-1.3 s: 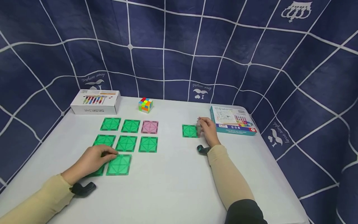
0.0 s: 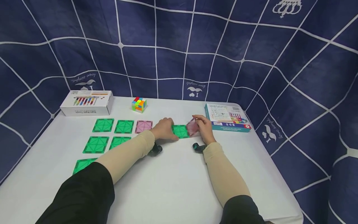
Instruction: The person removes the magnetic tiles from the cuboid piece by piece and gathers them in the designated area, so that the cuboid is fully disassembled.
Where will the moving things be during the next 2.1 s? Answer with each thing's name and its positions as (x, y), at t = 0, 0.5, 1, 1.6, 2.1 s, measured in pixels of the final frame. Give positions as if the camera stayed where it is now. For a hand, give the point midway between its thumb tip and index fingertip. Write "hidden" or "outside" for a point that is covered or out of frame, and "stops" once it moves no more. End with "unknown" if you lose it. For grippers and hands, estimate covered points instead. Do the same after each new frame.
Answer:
green square magnetic tile: (180, 131) (177, 130) (165, 133) (142, 164) (140, 165)
pink square magnetic tile: (192, 128) (191, 130) (190, 127) (189, 128) (165, 134)
left hand: (173, 133) (173, 126) (158, 128) (135, 158) (133, 160)
right hand: (194, 118) (192, 121) (194, 120) (192, 121) (168, 133)

